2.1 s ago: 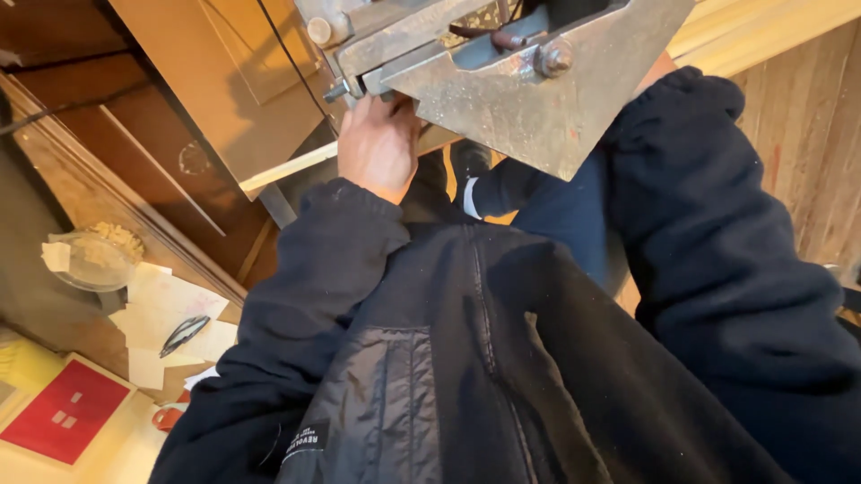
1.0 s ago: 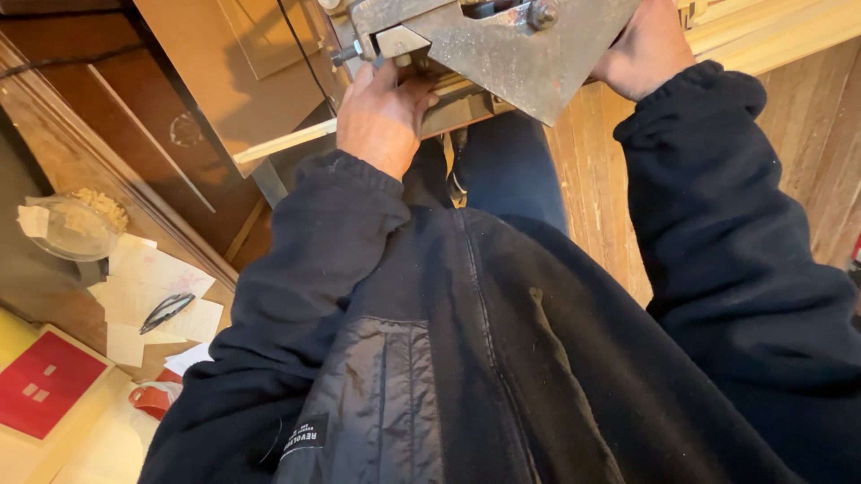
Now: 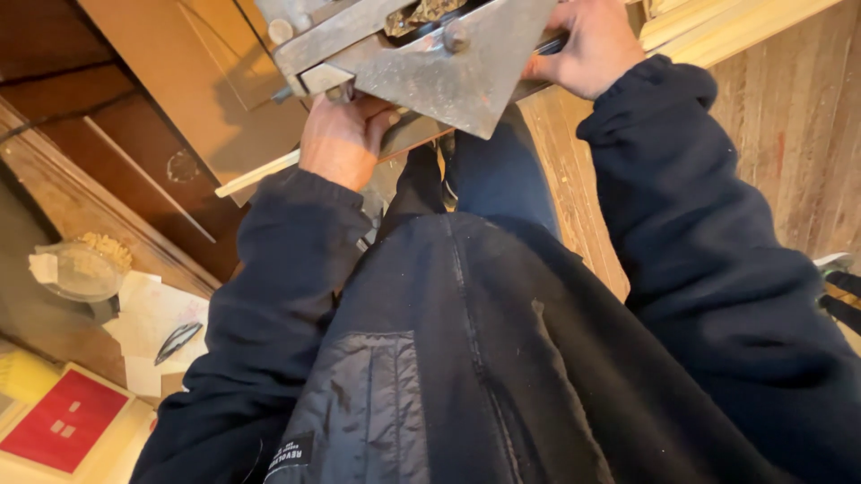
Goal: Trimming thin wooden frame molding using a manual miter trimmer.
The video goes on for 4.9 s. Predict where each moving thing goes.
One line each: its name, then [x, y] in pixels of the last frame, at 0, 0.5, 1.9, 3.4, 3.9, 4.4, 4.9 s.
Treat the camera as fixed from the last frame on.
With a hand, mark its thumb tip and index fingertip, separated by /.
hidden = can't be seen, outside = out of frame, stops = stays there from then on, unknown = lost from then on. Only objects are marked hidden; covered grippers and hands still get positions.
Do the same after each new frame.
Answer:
short pale wooden molding strips: [323, 147] [338, 138] [322, 136] [325, 145] [333, 134] [327, 138] [323, 138]
long pale wooden molding strip: hidden [677, 24] outside outside outside outside outside
small wooden offcut: hidden hidden hidden [594, 2] outside outside [520, 204]
left hand: [391, 116]/[393, 112] [392, 118]/[393, 99] [393, 112]/[384, 102] [379, 120]/[376, 88] [388, 112]/[380, 97] stops
right hand: [526, 67]/[525, 36] [519, 74]/[525, 41] [520, 62]/[514, 26] [589, 3]/outside outside outside [499, 217]/[506, 204]

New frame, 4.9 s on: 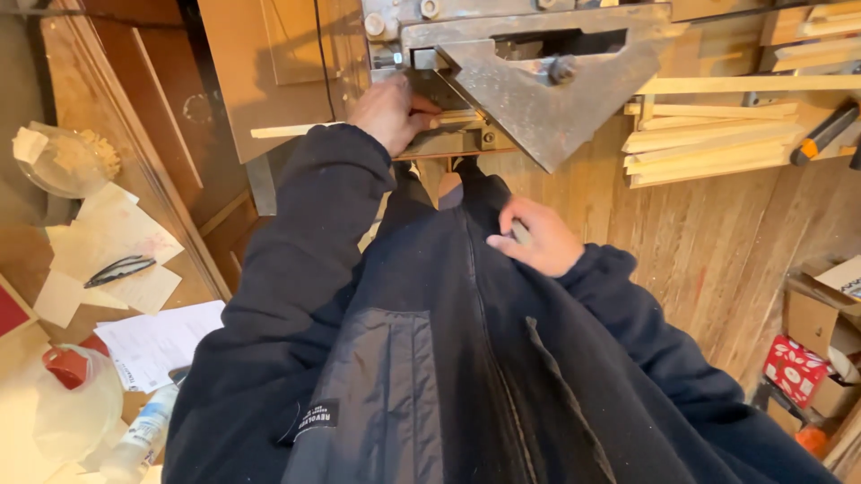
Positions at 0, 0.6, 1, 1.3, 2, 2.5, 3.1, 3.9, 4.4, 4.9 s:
short pale wooden molding strips: [366, 125] [359, 126] [361, 125] [361, 125] [357, 124] [357, 124] [399, 119] [384, 122] [366, 121] [374, 119]
small wooden offcut: [519, 233] [454, 213] [473, 188] [472, 168] [455, 202] [429, 184] [429, 180] [423, 174] [422, 171] [420, 167]
left hand: [432, 121]/[429, 110] [428, 122]/[427, 111] [425, 121]/[425, 110] [423, 124]/[423, 111] [424, 122]/[423, 110] [423, 121]/[423, 110] [392, 126]/[393, 115] [370, 121]/[358, 125] [351, 123]/[343, 128] [368, 123]/[356, 134]
right hand: [499, 239]/[507, 230] [437, 198]/[433, 150] [456, 170]/[465, 116] [459, 146]/[470, 100] [444, 181]/[451, 133] [420, 168]/[435, 154] [426, 167]/[436, 153] [427, 158]/[431, 146] [426, 157]/[430, 147] [426, 154]/[426, 141]

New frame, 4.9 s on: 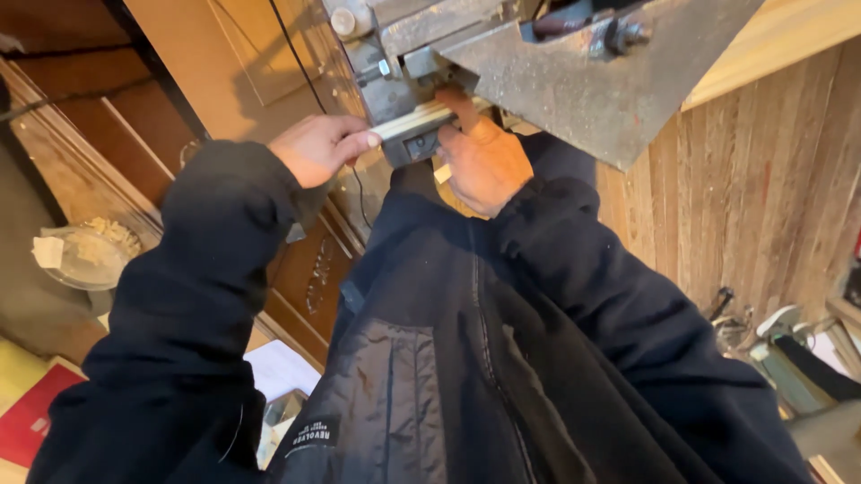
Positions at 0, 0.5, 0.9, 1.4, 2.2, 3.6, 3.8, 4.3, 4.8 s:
left hand: [374, 139]/[364, 151] [379, 141]/[362, 145] [380, 140]/[360, 142] [376, 141]/[360, 150] [370, 142]/[350, 151] [377, 142]/[361, 145] [380, 141]/[364, 141] [380, 141]/[365, 143] [382, 138]/[372, 135]
right hand: [445, 158]/[442, 143] [444, 160]/[444, 145] [448, 160]/[446, 145] [450, 161]/[448, 144] [453, 161]/[449, 145] [453, 163]/[451, 148] [456, 165]/[452, 146] stops

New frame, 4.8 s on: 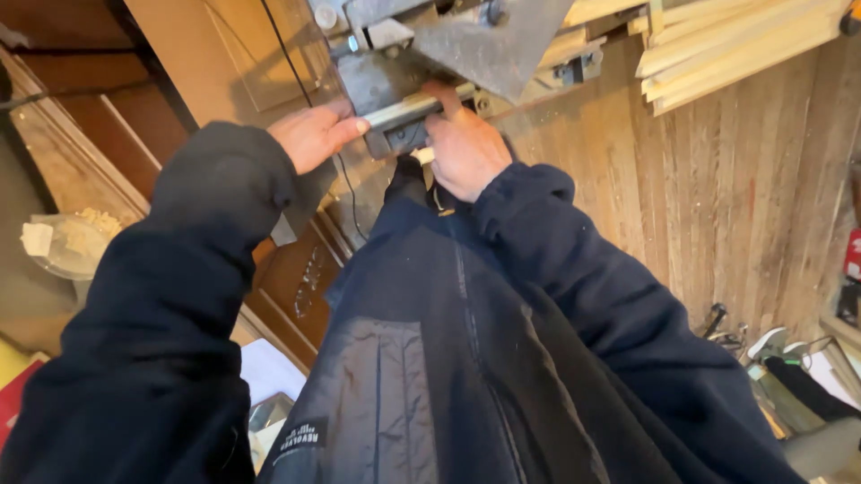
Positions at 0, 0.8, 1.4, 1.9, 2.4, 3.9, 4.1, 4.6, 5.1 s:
short pale wooden molding strips: [366, 122] [243, 167] [265, 200] [277, 199] [277, 191] [538, 325] [541, 324] [553, 319] [565, 302]
small wooden offcut: [424, 156] [422, 161] [417, 158] [417, 152] [405, 138] [606, 330] [582, 325] [600, 317] [599, 282]
left hand: [363, 124]/[355, 125] [235, 188]/[251, 210] [246, 223]/[301, 245] [256, 218]/[314, 237] [254, 217]/[313, 235] [550, 329]/[521, 290] [556, 330]/[559, 270] [569, 331]/[570, 289] [583, 332]/[575, 294]
right hand: [439, 153]/[430, 133] [435, 159]/[429, 143] [431, 156]/[417, 135] [435, 152]/[415, 126] [424, 114]/[418, 94] [622, 333]/[624, 313] [601, 324]/[605, 316] [601, 326]/[607, 304] [608, 306]/[647, 283]

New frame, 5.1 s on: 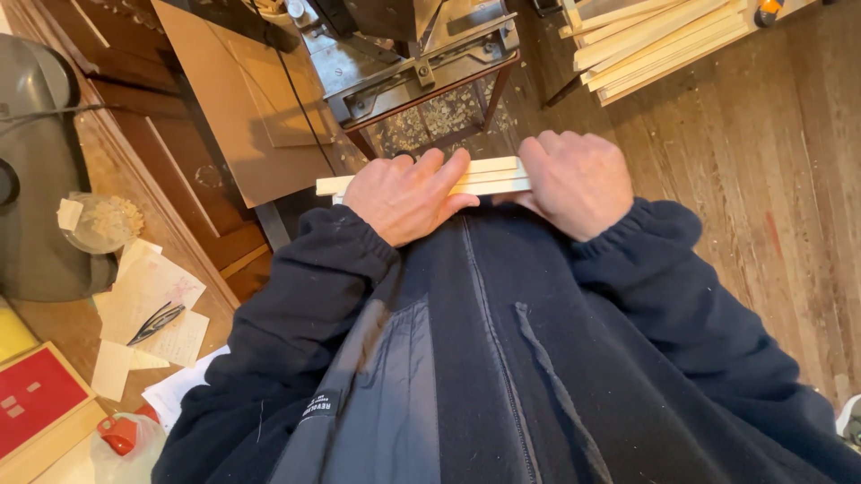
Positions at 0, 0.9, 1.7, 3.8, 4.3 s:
short pale wooden molding strips: [457, 177] [457, 166] [438, 159] [483, 103] [471, 101]
left hand: [472, 201]/[457, 157] [508, 185]/[533, 133] [397, 165]/[403, 136] [438, 131]/[436, 121] [439, 119]/[439, 104]
right hand: [506, 192]/[535, 163] [534, 171]/[548, 168] [512, 158]/[522, 157] unknown

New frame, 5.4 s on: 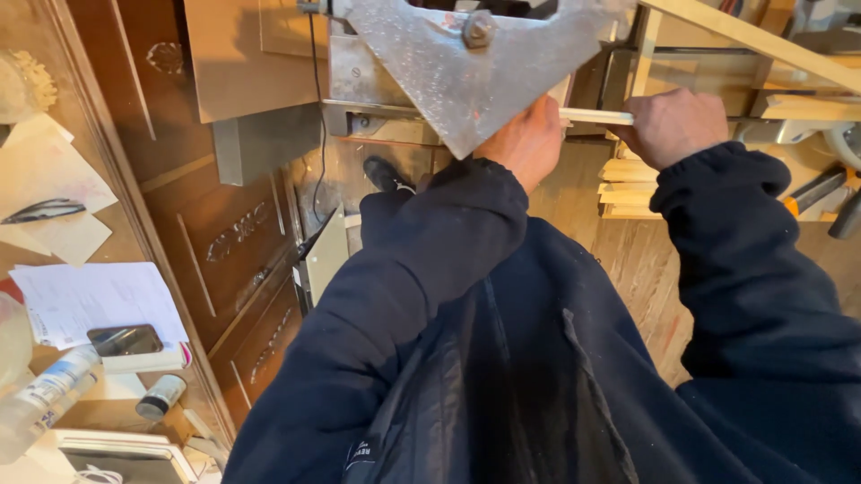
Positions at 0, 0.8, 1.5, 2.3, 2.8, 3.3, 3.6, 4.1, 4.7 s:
short pale wooden molding strips: [565, 114] [570, 117] [566, 113] [650, 69] [679, 50] [683, 48] [685, 53] [683, 48] [691, 47]
left hand: [557, 118]/[541, 111] [549, 121]/[540, 98] [546, 111]/[543, 94] [540, 101]/[564, 81] [563, 88]/[600, 66] [567, 89]/[607, 69] [570, 93]/[611, 73] [577, 84]/[608, 66] [599, 85]/[616, 67]
right hand: [614, 128]/[638, 120] [615, 136]/[636, 124] [613, 138]/[646, 120] [708, 70]/[734, 47] [755, 34]/[771, 14] [754, 33]/[766, 16] [753, 33]/[765, 18] [754, 32]/[766, 15] [759, 31]/[770, 13]

